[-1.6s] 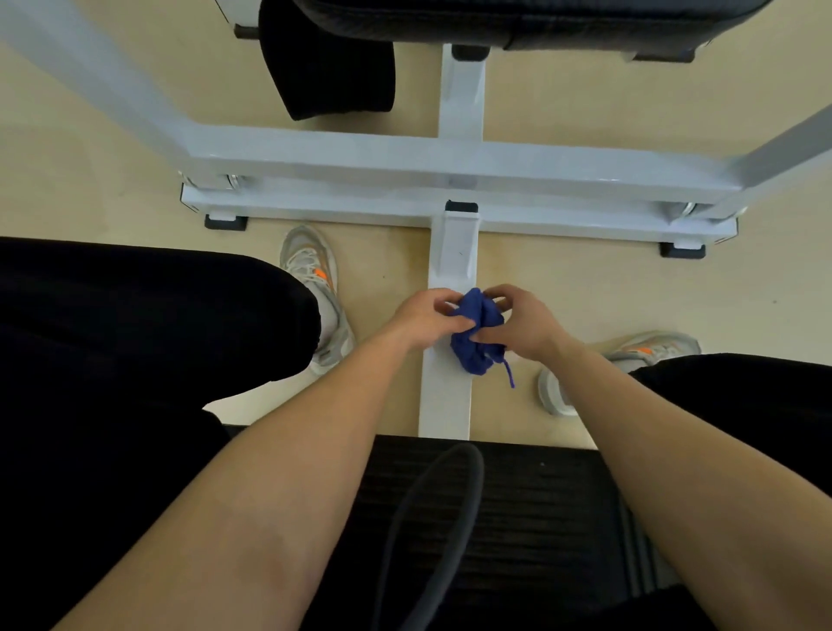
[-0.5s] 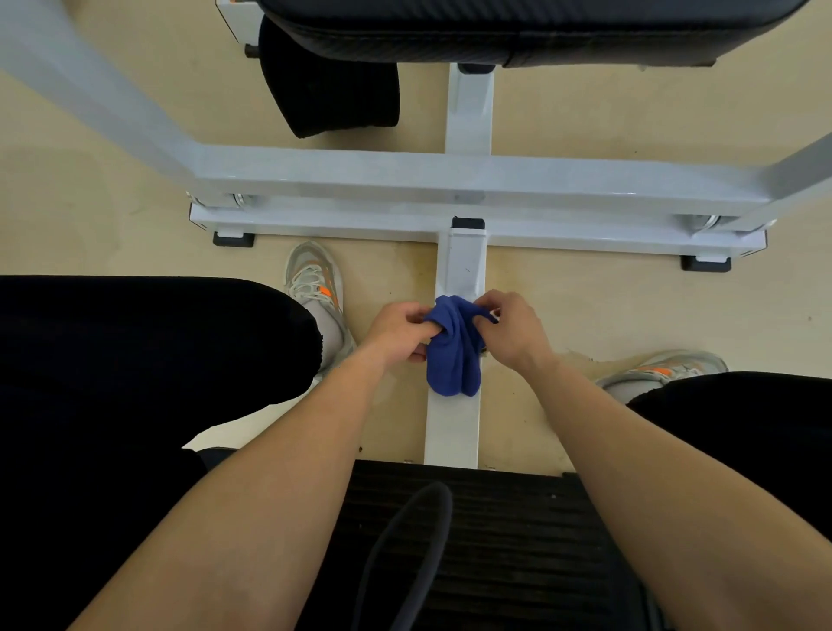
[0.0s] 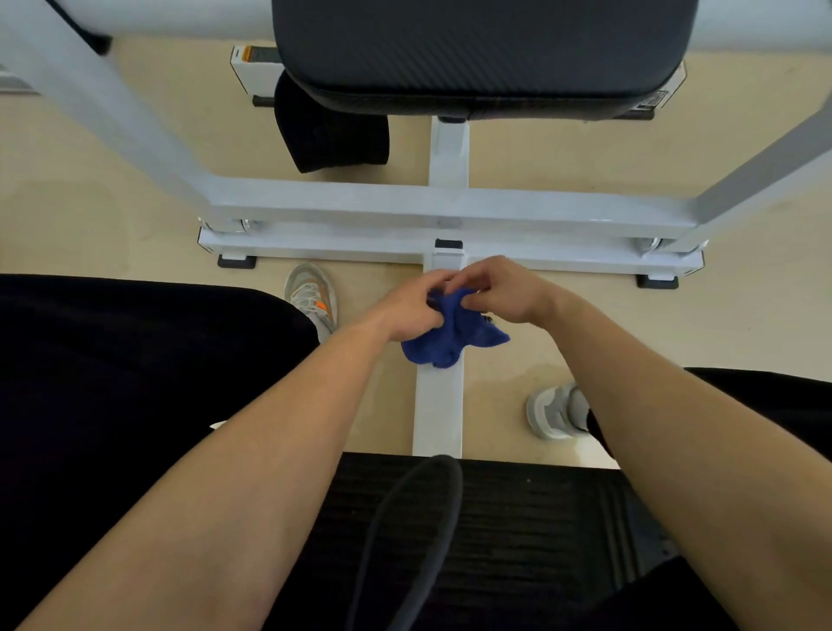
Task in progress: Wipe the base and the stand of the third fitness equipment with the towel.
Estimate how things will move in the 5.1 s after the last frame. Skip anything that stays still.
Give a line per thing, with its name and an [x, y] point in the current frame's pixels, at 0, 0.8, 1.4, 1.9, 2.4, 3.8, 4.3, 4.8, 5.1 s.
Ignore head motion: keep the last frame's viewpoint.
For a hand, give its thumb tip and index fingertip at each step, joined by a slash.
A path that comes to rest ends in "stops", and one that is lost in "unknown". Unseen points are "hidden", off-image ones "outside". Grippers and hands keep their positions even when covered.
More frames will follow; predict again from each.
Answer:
blue towel: [452, 332] [472, 336] [455, 368] [444, 349] [441, 352] [441, 374] [443, 342] [407, 298] [425, 267]
left hand: [439, 317]/[466, 285] [446, 321]/[428, 322] [417, 361]/[416, 360] [435, 331]/[428, 334] [431, 339]/[430, 340] [424, 358]/[420, 367] [420, 321]/[421, 327] [408, 292]/[410, 289] [426, 273]/[434, 270]
right hand: [475, 304]/[449, 301] [483, 318]/[475, 321] [478, 357]/[472, 368] [457, 334]/[463, 338] [458, 343]/[458, 350] [456, 358]/[460, 362] [454, 327]/[463, 334] [428, 311]/[402, 294] [456, 313]/[443, 306]

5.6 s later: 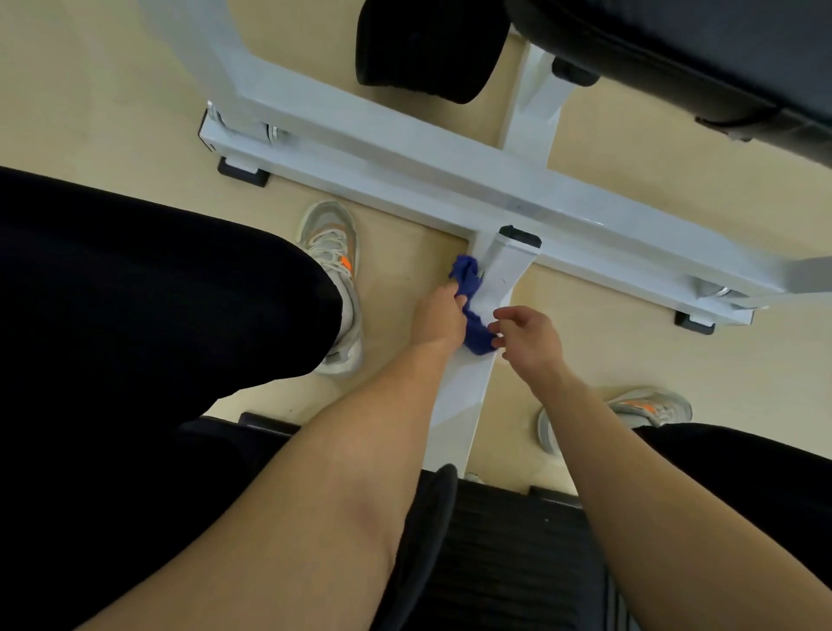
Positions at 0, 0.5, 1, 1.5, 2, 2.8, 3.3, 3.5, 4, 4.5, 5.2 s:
blue towel: [471, 302] [466, 318] [508, 355] [519, 284] [510, 305] outside hidden hidden outside hidden hidden
left hand: [457, 300]/[457, 303] [456, 304]/[456, 312] [507, 330]/[516, 341] [463, 295]/[460, 307] [441, 311]/[439, 322] [689, 345]/[642, 342] unknown
right hand: [506, 326]/[494, 315] [507, 356]/[504, 342] [518, 332]/[514, 304] [511, 308]/[516, 279] [502, 333]/[518, 294] outside unknown

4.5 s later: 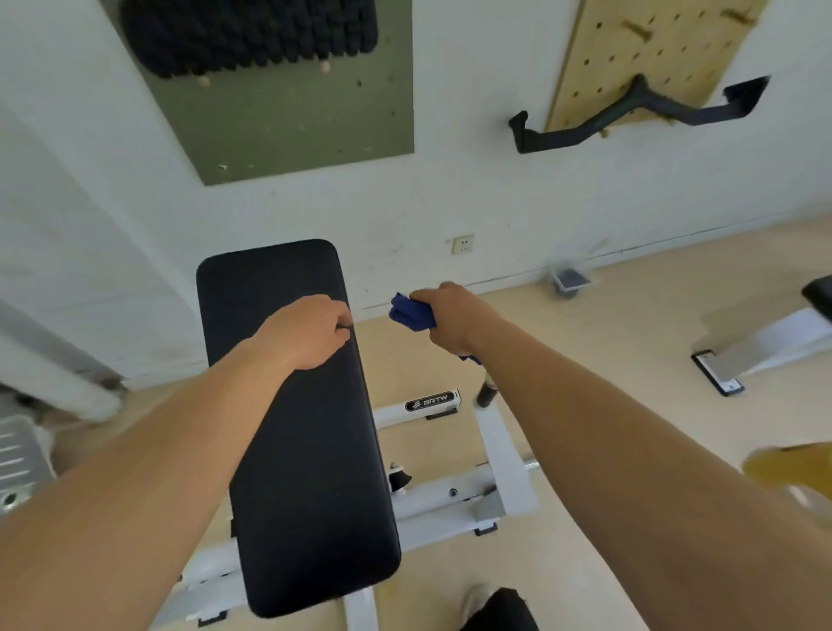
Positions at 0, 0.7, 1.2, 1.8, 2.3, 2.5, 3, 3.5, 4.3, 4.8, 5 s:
blue towel: [416, 315] [453, 235] [451, 208] [580, 247] [669, 243] [665, 227] [666, 211] [598, 230] [465, 326] [426, 392] [416, 400]
left hand: [346, 326]/[349, 320] [381, 279]/[373, 277] [363, 257]/[358, 252] [519, 267]/[498, 263] [588, 267]/[564, 269] [603, 257]/[580, 262] [657, 247]/[634, 260] [590, 292]/[579, 306] [493, 357]/[488, 371] [436, 399]/[426, 411] [422, 406]/[410, 414]
right hand: [444, 326]/[422, 316] [489, 238]/[460, 232] [484, 212]/[455, 205] [615, 247]/[582, 247] [692, 237]/[682, 246] [679, 225]/[676, 228] [671, 206]/[668, 210] [597, 225]/[603, 226] [462, 321]/[469, 323] [431, 388]/[418, 398] [422, 399]/[405, 406]

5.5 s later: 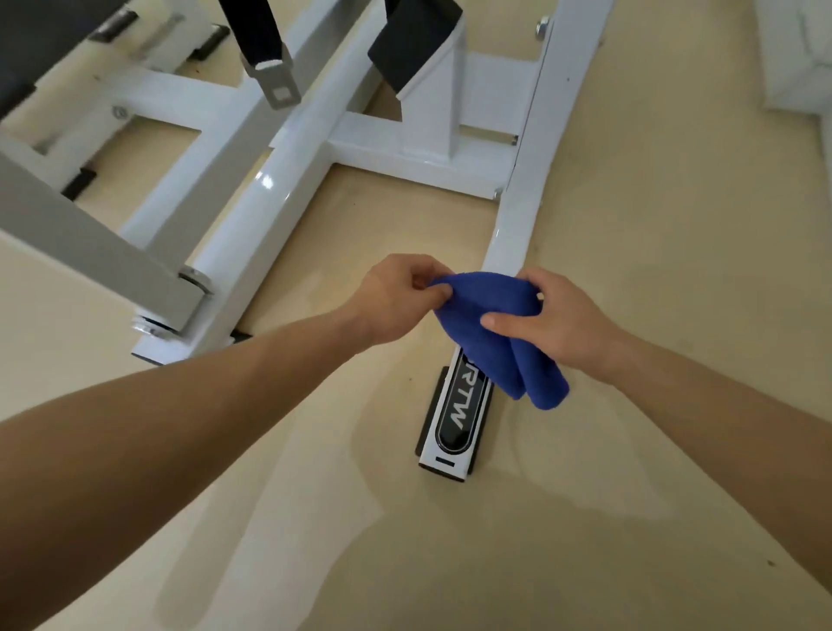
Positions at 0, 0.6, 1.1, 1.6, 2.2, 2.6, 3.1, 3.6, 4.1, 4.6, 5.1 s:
blue towel: [499, 330] [483, 330] [487, 328] [498, 282] [464, 396] [454, 433] [485, 322] [515, 219] [520, 200] [498, 277] [493, 299]
left hand: [443, 288]/[453, 284] [434, 261]/[427, 267] [474, 321]/[471, 322] [488, 269]/[489, 281] [450, 398]/[459, 406] [442, 425]/[450, 433] [470, 314]/[476, 332] [504, 204]/[508, 232] [514, 170]/[507, 194] [487, 272]/[493, 281] [478, 294]/[484, 302]
right hand: [482, 320]/[507, 307] [516, 324]/[521, 303] [509, 327]/[501, 330] [505, 272]/[505, 266] [464, 405]/[489, 359] [458, 434]/[479, 397] [490, 320]/[493, 316] [523, 215]/[526, 227] [535, 175]/[527, 201] [506, 273]/[499, 283] [495, 294]/[487, 307]

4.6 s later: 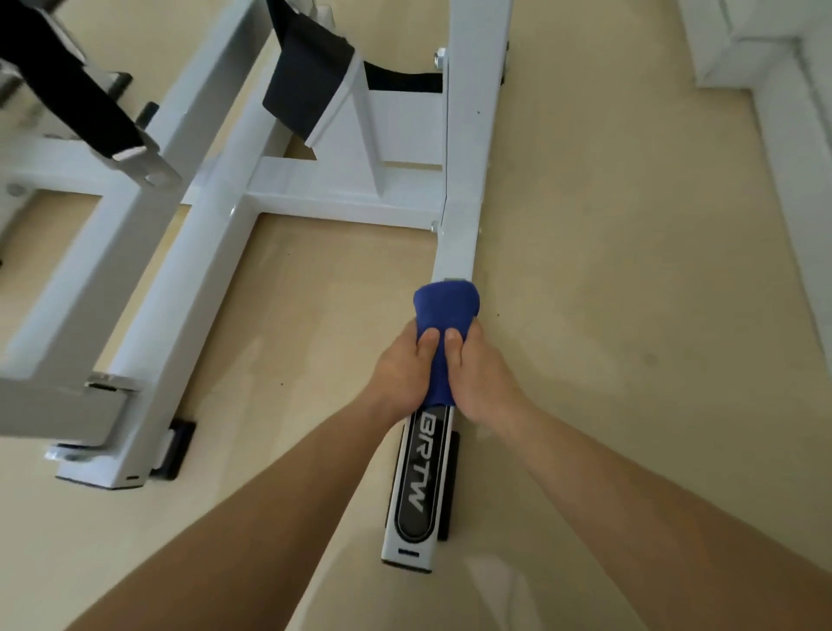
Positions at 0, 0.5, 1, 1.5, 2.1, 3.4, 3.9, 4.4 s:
blue towel: [443, 328] [441, 353] [458, 238] [456, 259] outside outside outside outside
left hand: [430, 326]/[440, 330] [424, 352]/[433, 355] [444, 235]/[439, 245] [441, 262]/[432, 265] outside outside outside outside
right hand: [449, 325]/[445, 332] [441, 350]/[438, 360] [466, 241]/[463, 239] [464, 254]/[466, 254] outside outside outside outside

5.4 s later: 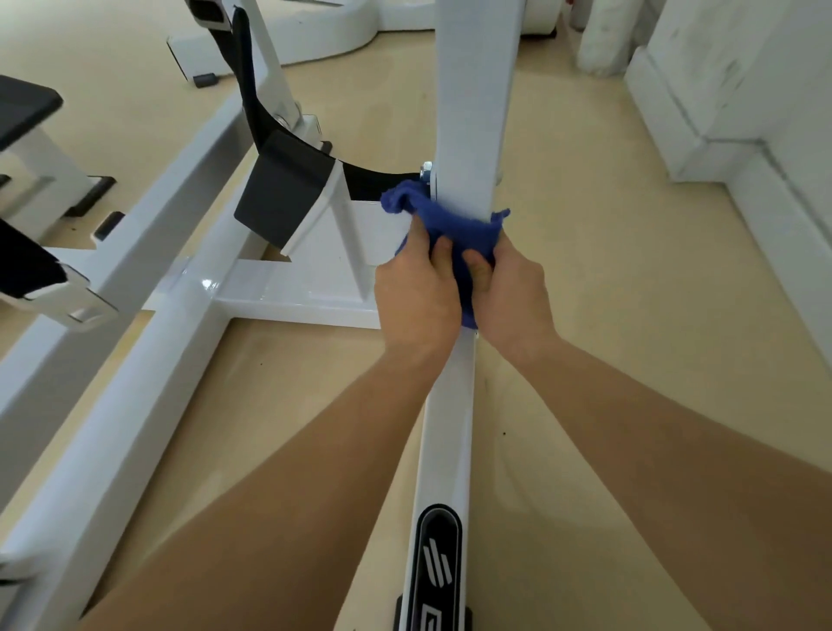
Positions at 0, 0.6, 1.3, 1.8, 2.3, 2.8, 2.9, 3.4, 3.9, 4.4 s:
blue towel: [455, 245] [453, 278] [452, 323] [449, 408] [449, 433] [422, 430] [421, 427] [339, 336] [314, 272] [334, 292]
left hand: [433, 238]/[441, 244] [428, 273]/[439, 292] [434, 311]/[429, 337] [430, 395]/[425, 417] [432, 415]/[431, 432] [409, 393]/[403, 379] [394, 383]/[411, 380] [331, 333]/[342, 320] [316, 253]/[311, 269] [318, 281]/[301, 270]
right hand: [476, 252]/[474, 229] [470, 263]/[477, 243] [465, 309]/[469, 319] [466, 393]/[459, 406] [460, 411]/[454, 416] [429, 393]/[428, 418] [437, 368]/[433, 411] [422, 363]/[404, 348] [400, 393]/[412, 382] [411, 395]/[414, 390]

